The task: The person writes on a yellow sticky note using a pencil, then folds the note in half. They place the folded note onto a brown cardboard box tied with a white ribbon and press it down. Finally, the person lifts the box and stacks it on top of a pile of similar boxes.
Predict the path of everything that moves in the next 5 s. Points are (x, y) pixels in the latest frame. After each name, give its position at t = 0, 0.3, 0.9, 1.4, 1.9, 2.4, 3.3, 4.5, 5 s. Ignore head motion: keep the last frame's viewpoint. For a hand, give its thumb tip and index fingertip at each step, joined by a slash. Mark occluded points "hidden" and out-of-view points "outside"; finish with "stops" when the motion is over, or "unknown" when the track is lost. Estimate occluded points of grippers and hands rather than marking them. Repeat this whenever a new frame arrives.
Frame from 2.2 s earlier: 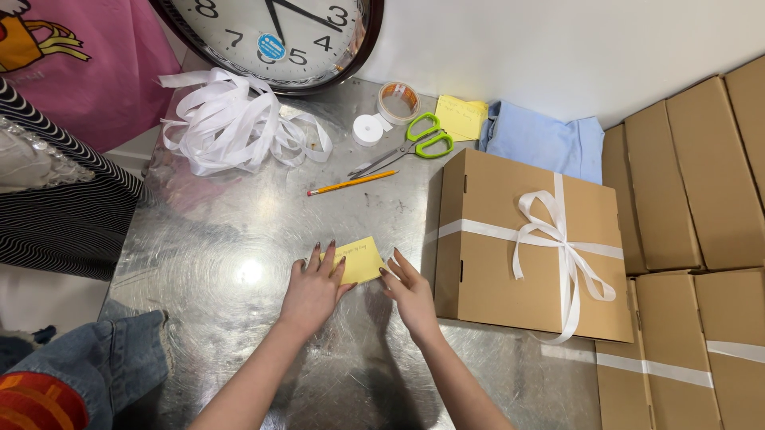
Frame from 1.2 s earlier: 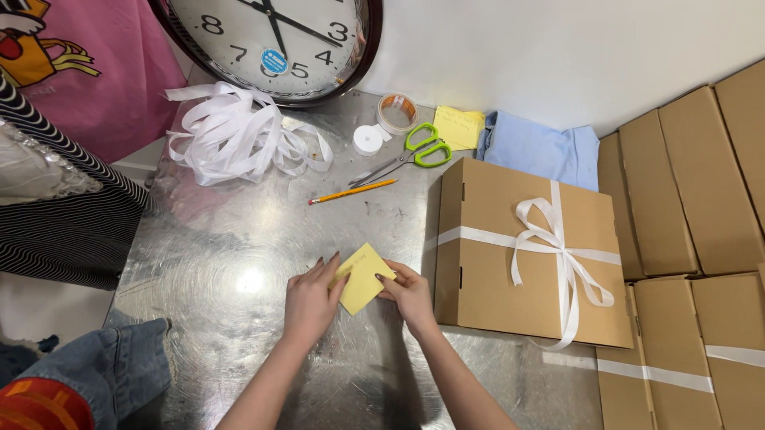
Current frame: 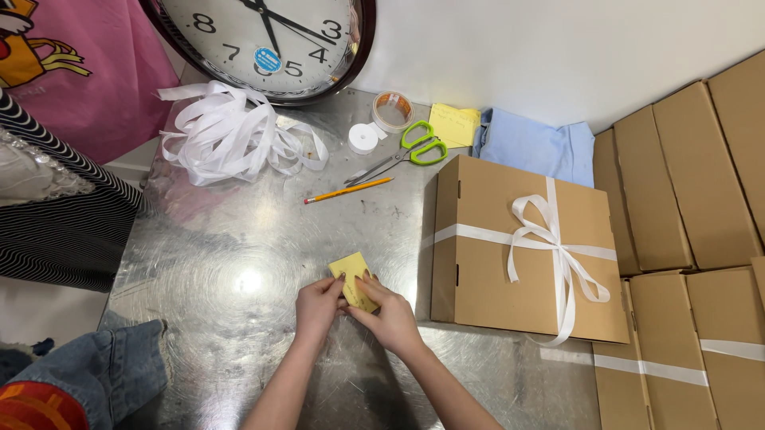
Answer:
yellow sticky note with handwriting: (354, 281) (353, 281) (353, 280) (353, 280) (354, 277) (353, 275) (355, 271) (355, 274) (372, 263)
left hand: (344, 279)/(344, 282) (344, 277)/(345, 281) (343, 272)/(345, 278) (341, 277)/(344, 279) (344, 283)/(343, 282) (338, 283)/(319, 270) (351, 281)/(356, 284) (345, 294)/(328, 263) (362, 295)/(344, 262)
right hand: (349, 311)/(356, 279) (352, 308)/(357, 281) (353, 307)/(357, 280) (361, 293)/(355, 288) (366, 287)/(364, 294) (365, 285)/(365, 288) (356, 299)/(359, 282) (359, 288)/(371, 297) (385, 265)/(402, 283)

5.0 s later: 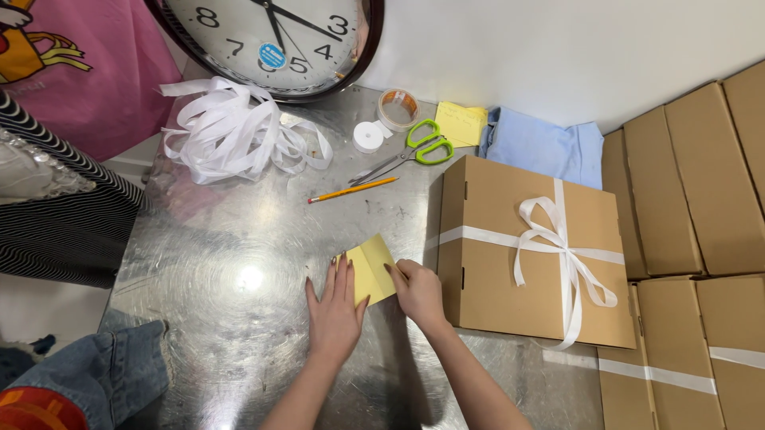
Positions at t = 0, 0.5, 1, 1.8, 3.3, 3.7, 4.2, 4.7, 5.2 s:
yellow sticky note with handwriting: (378, 264) (385, 256) (422, 214) (405, 284) (502, 282) (515, 267) (514, 234) (522, 214) (514, 182)
yellow sticky note pad: (363, 275) (365, 273) (365, 258) stops
left hand: (368, 296)/(350, 263) (369, 296)/(351, 263) (367, 297)/(351, 262) (417, 282)/(412, 295) (500, 292)/(486, 303) (504, 283)/(492, 277) (503, 248)/(490, 237) (492, 248)/(488, 228) (495, 242)/(489, 235)
right hand: (391, 266)/(409, 285) (399, 257)/(415, 277) (442, 230)/(435, 236) (398, 286)/(414, 307) (517, 279)/(516, 285) (528, 277)/(531, 275) (523, 256)/(519, 240) (533, 226)/(530, 215) (520, 199)/(517, 192)

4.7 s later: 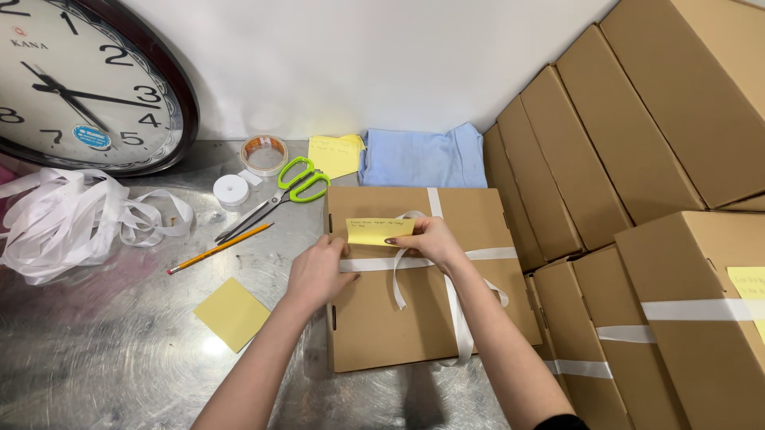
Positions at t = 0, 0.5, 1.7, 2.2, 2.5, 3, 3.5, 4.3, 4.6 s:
yellow sticky note with handwriting: (380, 233) (366, 203) (379, 246) (377, 246) (376, 247) stops
left hand: (350, 276)/(344, 256) (357, 269)/(349, 263) stops
right hand: (391, 244)/(392, 231) (371, 220)/(376, 212) (394, 253)/(387, 243) (389, 255)/(386, 248) (387, 261)/(385, 251) (393, 265)/(390, 258) (399, 270)/(397, 262) (394, 273)/(390, 263) (392, 264)/(389, 254)

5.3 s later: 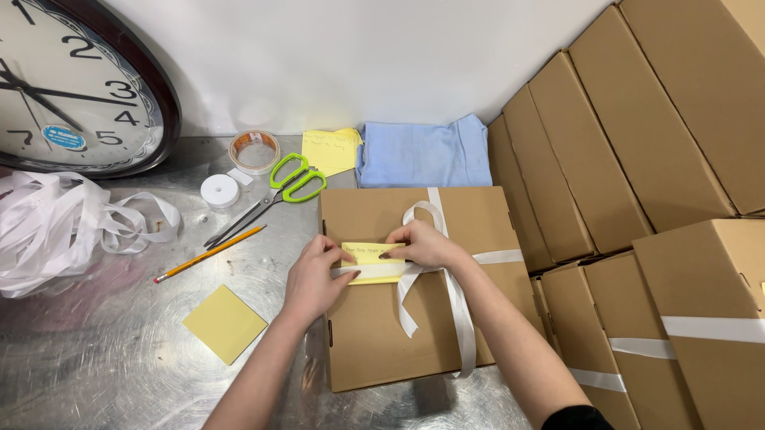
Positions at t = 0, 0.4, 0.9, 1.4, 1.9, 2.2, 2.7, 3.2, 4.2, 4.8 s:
left hand: (352, 277)/(349, 266) (369, 302)/(365, 286) (369, 319)/(372, 296) (368, 320)/(371, 296) (366, 322)/(370, 299) (367, 322)/(370, 299) (362, 327)/(365, 295) (369, 328)/(370, 294) (366, 297)/(360, 266) (356, 290)/(349, 261)
right hand: (390, 256)/(386, 256) (383, 261)/(388, 265) (382, 259)/(386, 262) (383, 255)/(391, 259) (391, 270)/(385, 245) (399, 303)/(386, 288) (385, 316)/(385, 282) (381, 319)/(389, 277) (379, 296)/(380, 266) (384, 299)/(387, 266)

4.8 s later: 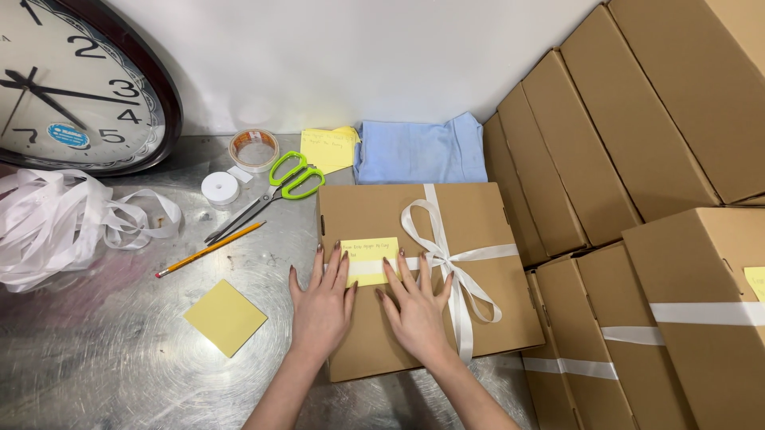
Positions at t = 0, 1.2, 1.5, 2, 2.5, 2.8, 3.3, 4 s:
left hand: (354, 285)/(347, 257) (326, 298)/(298, 275) (335, 308)/(314, 290) (364, 283)/(320, 277) (355, 285)/(320, 270) (350, 284)/(316, 269) (350, 285)/(316, 271) (339, 282)/(317, 277)
right hand: (381, 294)/(384, 262) (464, 273)/(472, 241) (497, 277)/(521, 258) (493, 269)/(516, 256) (371, 330)/(373, 292) (386, 316)/(398, 280) (355, 324)/(359, 286) (415, 304)/(422, 274)

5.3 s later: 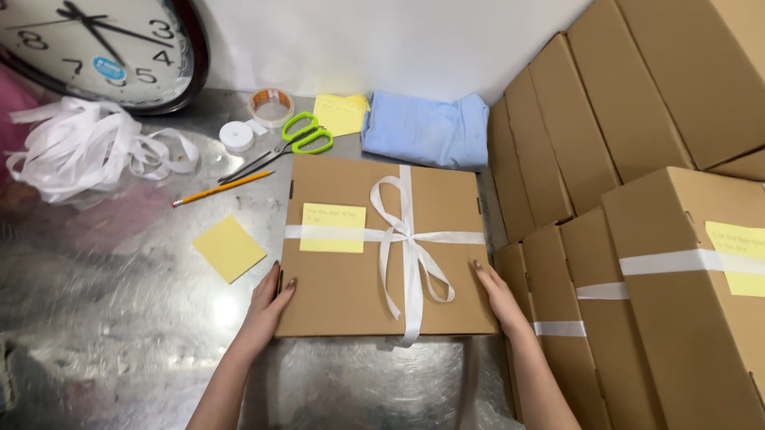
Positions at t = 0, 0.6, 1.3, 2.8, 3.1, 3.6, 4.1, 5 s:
yellow sticky note with handwriting: (332, 228) (306, 277) outside hidden hidden hidden hidden hidden
brown cardboard box with white ribbon bow: (386, 246) (370, 294) outside hidden hidden hidden hidden hidden
left hand: (292, 282)/(277, 260) (268, 358)/(248, 325) outside unknown
right hand: (476, 266)/(466, 262) (469, 314)/(473, 296) outside unknown

